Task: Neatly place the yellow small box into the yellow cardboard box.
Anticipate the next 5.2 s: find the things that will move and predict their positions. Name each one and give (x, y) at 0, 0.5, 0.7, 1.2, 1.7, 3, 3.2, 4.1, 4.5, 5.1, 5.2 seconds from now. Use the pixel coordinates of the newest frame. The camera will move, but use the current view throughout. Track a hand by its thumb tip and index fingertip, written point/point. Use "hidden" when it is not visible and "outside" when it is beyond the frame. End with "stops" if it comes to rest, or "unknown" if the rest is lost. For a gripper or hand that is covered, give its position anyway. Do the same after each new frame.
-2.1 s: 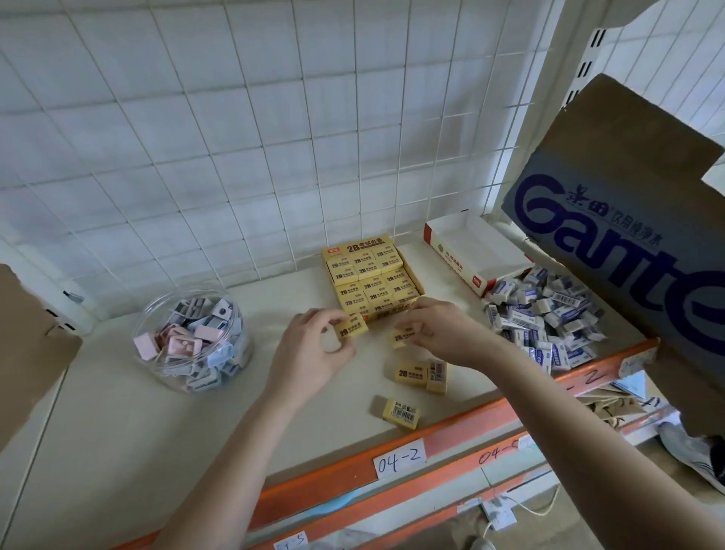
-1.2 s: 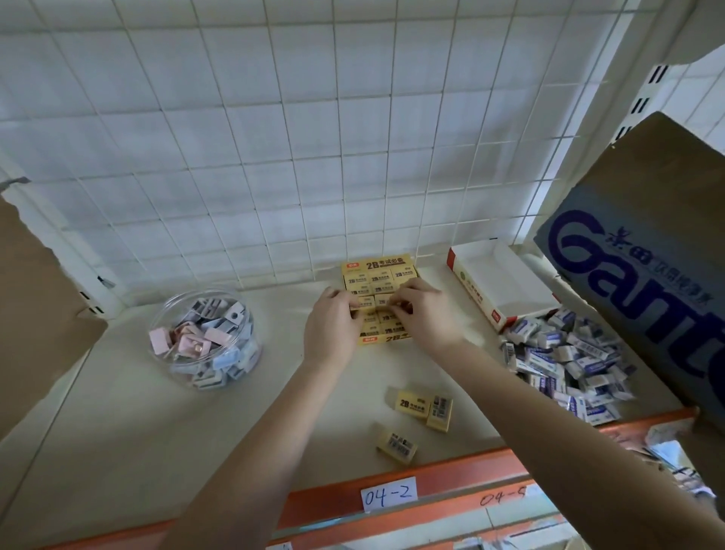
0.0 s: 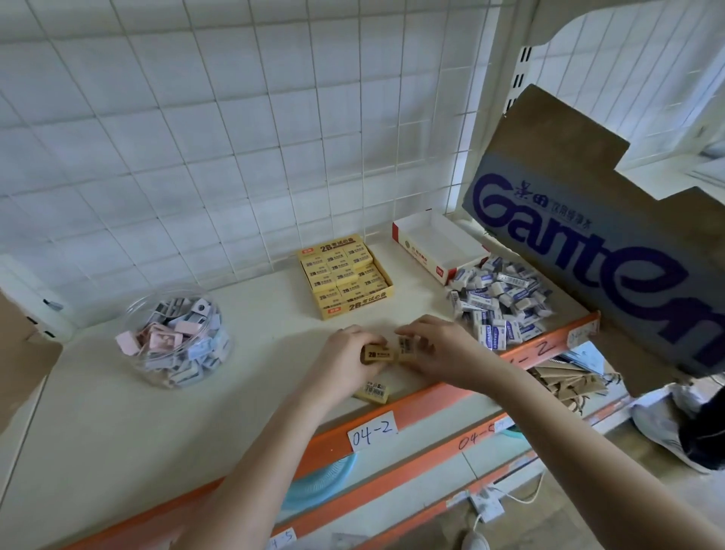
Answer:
small yellow eraser box: (377, 354) (349, 336) (346, 332) (341, 329) (343, 331) (342, 306) (335, 278) (324, 290) (326, 289) (330, 298) (330, 298)
small yellow eraser box: (408, 346) (394, 331) (387, 323) (384, 323) (377, 327) (383, 297) (384, 258) (358, 277) (356, 276) (352, 290) (352, 290)
left hand: (385, 359)/(387, 335) (353, 344)/(351, 320) (348, 340)/(347, 316) (343, 338)/(345, 315) (342, 338)/(342, 317) (343, 318)/(338, 299) (338, 287)/(331, 268) (324, 293)/(321, 284) (325, 287)/(320, 282) (324, 339)/(323, 319) (343, 369)/(336, 347)
right hand: (404, 355)/(392, 329) (390, 342)/(386, 322) (390, 331)/(384, 318) (390, 330)/(387, 325) (385, 335)/(384, 331) (386, 304)/(376, 289) (384, 260)/(377, 250) (371, 264)/(366, 266) (373, 266)/(365, 268) (359, 348)/(340, 342) (358, 371)/(337, 363)

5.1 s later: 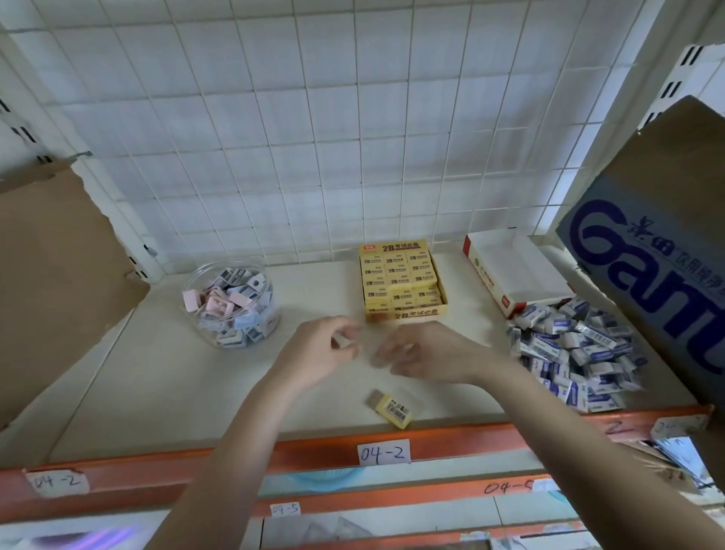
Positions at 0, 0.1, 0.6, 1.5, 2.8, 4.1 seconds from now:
small yellow eraser box: (394, 411) (394, 411) (407, 407) (425, 337) (403, 289) hidden
yellow cardboard display box: (401, 280) (401, 280) (401, 280) (401, 280) (401, 280) (316, 300)
left hand: (360, 343)/(365, 323) (371, 380)/(370, 354) (385, 417)/(380, 363) (420, 347)/(422, 319) (388, 288)/(383, 280) (312, 339)/(292, 298)
right hand: (393, 363)/(375, 351) (385, 386)/(367, 372) (393, 391)/(388, 387) (470, 332)/(455, 315) (413, 298)/(407, 279) (333, 320)/(344, 288)

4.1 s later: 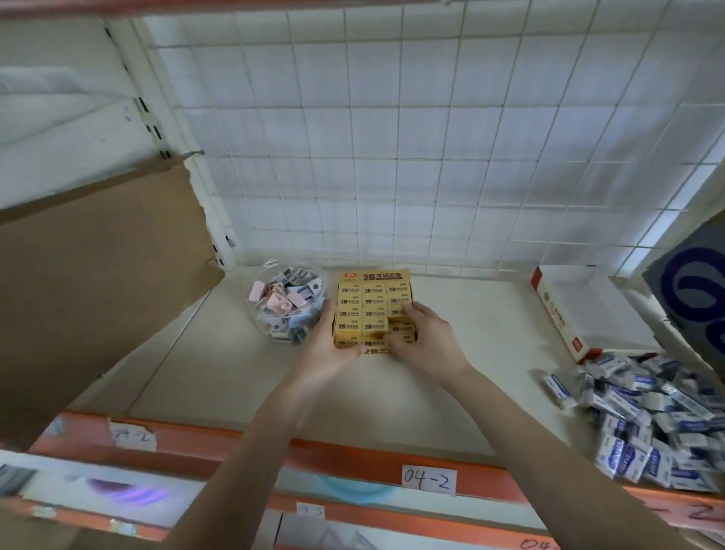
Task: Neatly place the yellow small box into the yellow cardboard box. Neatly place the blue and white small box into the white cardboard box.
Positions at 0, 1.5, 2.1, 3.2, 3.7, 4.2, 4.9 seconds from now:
white cardboard box with red trim: (594, 312) (594, 312) (583, 312) (564, 309) stops
pile of blue and white eraser boxes: (648, 420) (648, 423) (626, 419) (607, 421) stops
small blue and white eraser box: hidden hidden hidden (596, 381) (582, 347) (527, 302) (523, 282)
small blue and white eraser box: hidden hidden hidden (676, 384) (674, 379) (626, 342) (552, 283)
left hand: (365, 347)/(352, 304) (676, 383)/(653, 346) (629, 385)/(622, 348) (603, 390)/(615, 372) (566, 338)/(588, 335) (526, 311)/(539, 290) (511, 276)/(522, 279)
right hand: (390, 332)/(403, 302) (683, 417)/(705, 382) (633, 396)/(675, 364) (668, 381)/(649, 366) (673, 379)/(664, 344) (602, 339)/(587, 324) (565, 285)/(551, 279)

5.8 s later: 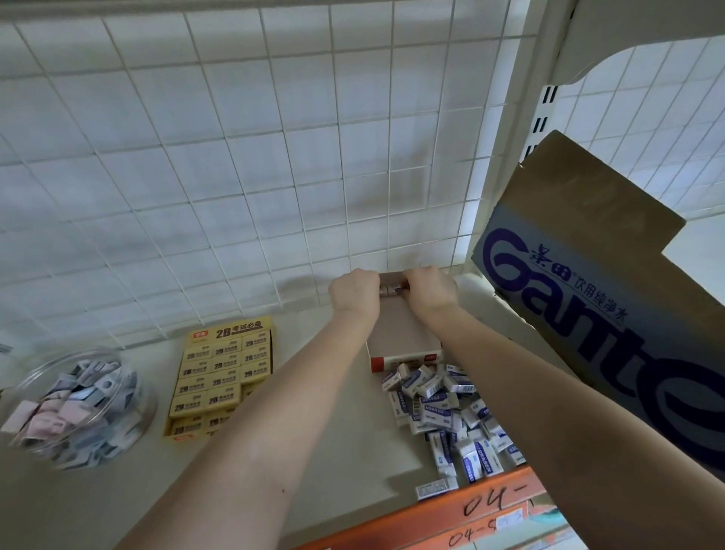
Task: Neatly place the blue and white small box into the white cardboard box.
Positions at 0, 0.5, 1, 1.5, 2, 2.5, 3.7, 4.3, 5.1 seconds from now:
small blue and white eraser box: hidden hidden hidden hidden hidden (399, 387) (371, 383) (357, 330) (377, 299)
small blue and white eraser box: hidden hidden hidden hidden (419, 355) (427, 338) (432, 347) (428, 321) (395, 296)
left hand: (355, 286)/(365, 283) (370, 288)/(369, 289) (384, 342)/(394, 326) (399, 384)/(409, 360) (382, 382)/(381, 358) (410, 391)/(405, 383) (388, 384)/(371, 356) (357, 340)/(363, 323) (363, 295)/(372, 291)
right hand: (413, 282)/(407, 283) (411, 288)/(396, 281) (430, 324)/(415, 318) (438, 388)/(420, 378) (425, 354)/(411, 347) (403, 344)/(409, 331) (421, 350)/(412, 335) (426, 324)/(420, 312) (402, 300)/(397, 294)

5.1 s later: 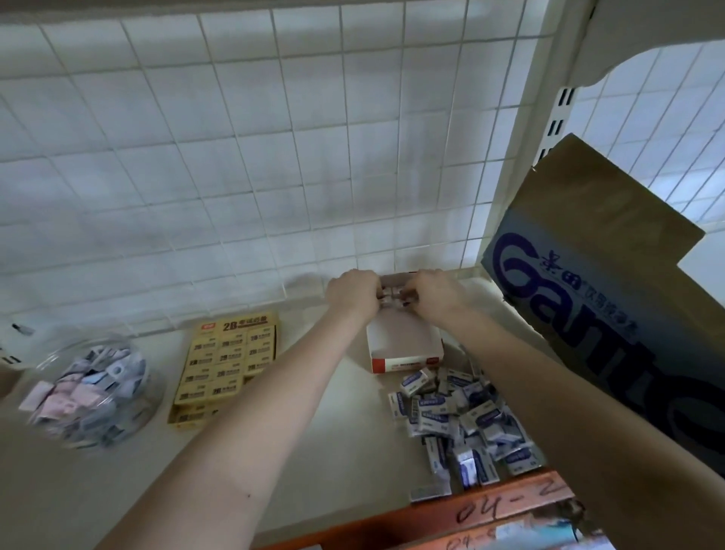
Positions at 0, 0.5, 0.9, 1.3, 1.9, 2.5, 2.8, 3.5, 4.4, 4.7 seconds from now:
small blue and white eraser box: hidden hidden hidden hidden (414, 378) (380, 326) (387, 305) (382, 304) (376, 311) (376, 311)
small blue and white eraser box: hidden hidden hidden hidden (473, 382) (445, 329) (411, 293) (402, 301) (407, 307) (407, 307)
left hand: (369, 295)/(378, 291) (366, 293)/(375, 290) (373, 296)/(376, 280) (413, 374)/(408, 359) (421, 384)/(416, 362) (379, 335)/(382, 317) (398, 310)/(388, 306) (368, 300)/(375, 295) (378, 311)/(388, 295) (420, 404)/(417, 381)
right hand: (407, 301)/(403, 296) (408, 294)/(403, 287) (409, 301)/(406, 296) (439, 346)/(427, 344) (466, 391)/(452, 375) (439, 341)/(438, 329) (419, 299)/(414, 289) (407, 298)/(401, 293) (433, 311)/(421, 305) (448, 377)/(432, 359)

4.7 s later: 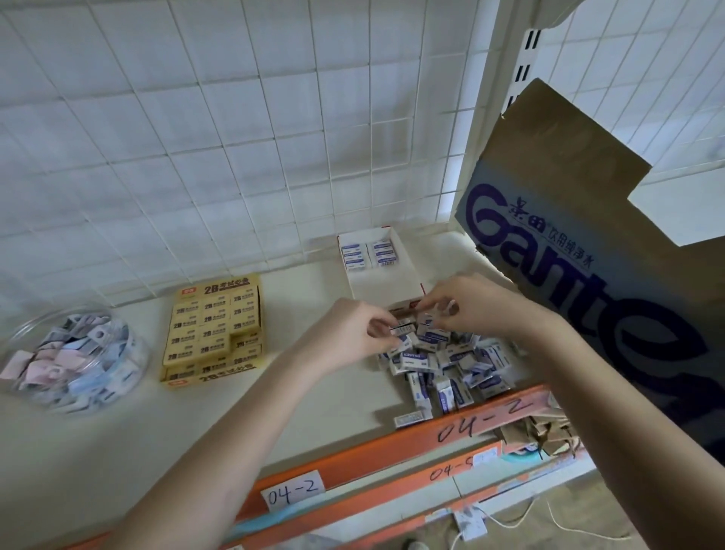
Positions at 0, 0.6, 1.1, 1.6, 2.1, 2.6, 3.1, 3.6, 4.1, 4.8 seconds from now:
small blue and white eraser box: (401, 330) (381, 307) (367, 260) (366, 269) (361, 266) (359, 274) (359, 274) (359, 274) hidden hidden
small blue and white eraser box: (427, 319) (443, 323) (386, 250) (383, 263) (382, 259) (388, 268) stops
small blue and white eraser box: hidden hidden hidden hidden hidden (400, 325) (399, 332) (394, 326) (366, 276) (370, 282)
small blue and white eraser box: hidden hidden hidden hidden hidden hidden (439, 319) (435, 310) (398, 259) (391, 276)
left hand: (402, 344)/(398, 326) (381, 316)/(386, 301) (373, 268)/(369, 260) (354, 269)/(359, 264) (358, 267)/(361, 252) (400, 328)/(403, 314) (405, 336)/(402, 319) (398, 334)/(400, 312) (365, 285)/(371, 262) (351, 277)/(357, 274)
right hand: (426, 319)/(411, 305) (435, 335)/(435, 331) (391, 257)/(390, 247) (387, 263)/(382, 258) (385, 255)/(376, 248) (432, 303)/(432, 304) (431, 326)/(421, 319) (419, 320)/(413, 302) (405, 266)/(398, 251) (393, 273)/(381, 270)

